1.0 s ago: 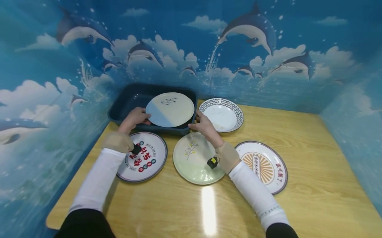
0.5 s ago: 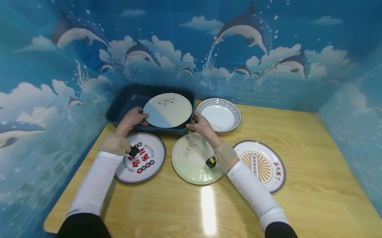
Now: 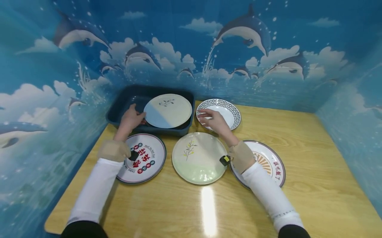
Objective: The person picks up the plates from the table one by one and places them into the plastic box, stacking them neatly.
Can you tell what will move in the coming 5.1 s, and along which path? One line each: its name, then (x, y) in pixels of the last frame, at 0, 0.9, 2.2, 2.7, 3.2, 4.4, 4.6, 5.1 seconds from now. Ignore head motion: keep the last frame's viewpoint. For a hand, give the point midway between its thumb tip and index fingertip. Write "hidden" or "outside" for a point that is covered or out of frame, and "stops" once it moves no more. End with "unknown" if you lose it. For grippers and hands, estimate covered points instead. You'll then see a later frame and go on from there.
white plate with orange sunburst: (261, 165) (261, 165) (259, 167) (264, 150) (232, 134) (200, 131) (196, 127) (178, 103)
left hand: (139, 108) (162, 127) (163, 127) (163, 125) (183, 124) (174, 126) (170, 123) (153, 107)
right hand: (199, 114) (270, 139) (280, 158) (289, 149) (257, 132) (226, 127) (222, 122) (206, 115)

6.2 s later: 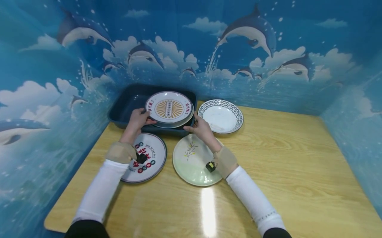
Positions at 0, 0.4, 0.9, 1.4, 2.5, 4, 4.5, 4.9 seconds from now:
white deep plate with black wavy rim: (221, 116) (221, 116) (221, 116) (221, 116) (221, 116) (226, 118) (233, 121) (228, 121)
left hand: (146, 110) (149, 111) (149, 111) (148, 115) (150, 125) (151, 126) (151, 125) (160, 125)

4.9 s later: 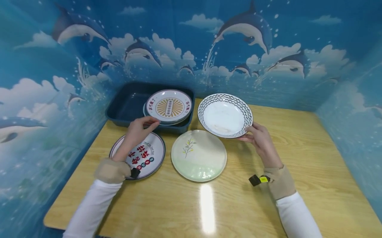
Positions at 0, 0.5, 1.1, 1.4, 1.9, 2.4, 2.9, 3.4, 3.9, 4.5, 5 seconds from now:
white deep plate with black wavy rim: (225, 116) (212, 122) (208, 134) (207, 133) (200, 127) (188, 111) (173, 98) (169, 102) stops
left hand: (158, 122) (179, 123) (184, 133) (182, 133) (174, 127) (163, 114) (152, 105) (150, 108) (150, 108) (149, 108) (147, 106)
right hand: (247, 124) (236, 127) (232, 138) (231, 137) (224, 130) (215, 113) (195, 115) (189, 116) stops

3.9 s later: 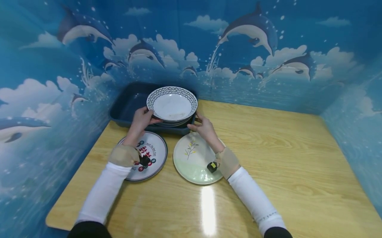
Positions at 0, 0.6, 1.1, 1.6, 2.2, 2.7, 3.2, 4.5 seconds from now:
pale green plate with yellow sprig: (199, 158) (199, 158) (199, 158) (199, 158) (199, 158) (201, 158) (203, 159) (220, 151)
left hand: (152, 109) (151, 109) (150, 107) (146, 109) (147, 118) (151, 124) (151, 124) (174, 126)
right hand: (191, 117) (192, 117) (192, 118) (207, 118) (219, 141) (220, 143) (222, 143) (245, 142)

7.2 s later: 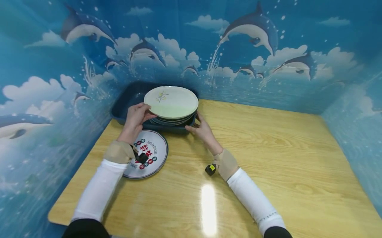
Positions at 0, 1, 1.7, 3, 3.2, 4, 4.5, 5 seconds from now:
white plate with red Chinese characters: (144, 154) (144, 154) (144, 154) (142, 153) (142, 154) (139, 151) (155, 150) (187, 143)
left hand: (149, 104) (150, 105) (142, 103) (119, 149) (120, 151) (116, 148) (130, 142) (161, 133)
right hand: (191, 117) (191, 118) (191, 118) (191, 118) (191, 118) (197, 119) (203, 131) (216, 136)

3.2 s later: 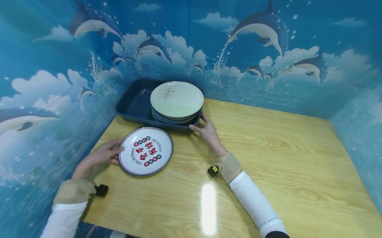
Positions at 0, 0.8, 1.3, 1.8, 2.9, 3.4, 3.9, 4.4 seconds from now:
white plate with red Chinese characters: (146, 151) (143, 149) (159, 148) (191, 143) (214, 152) (218, 135) (202, 105) hidden
left hand: (124, 147) (120, 145) (135, 139) (166, 132) (189, 134) (184, 125) (159, 101) unknown
right hand: (195, 117) (202, 119) (207, 131) (221, 136) (239, 150) (245, 134) (227, 106) unknown

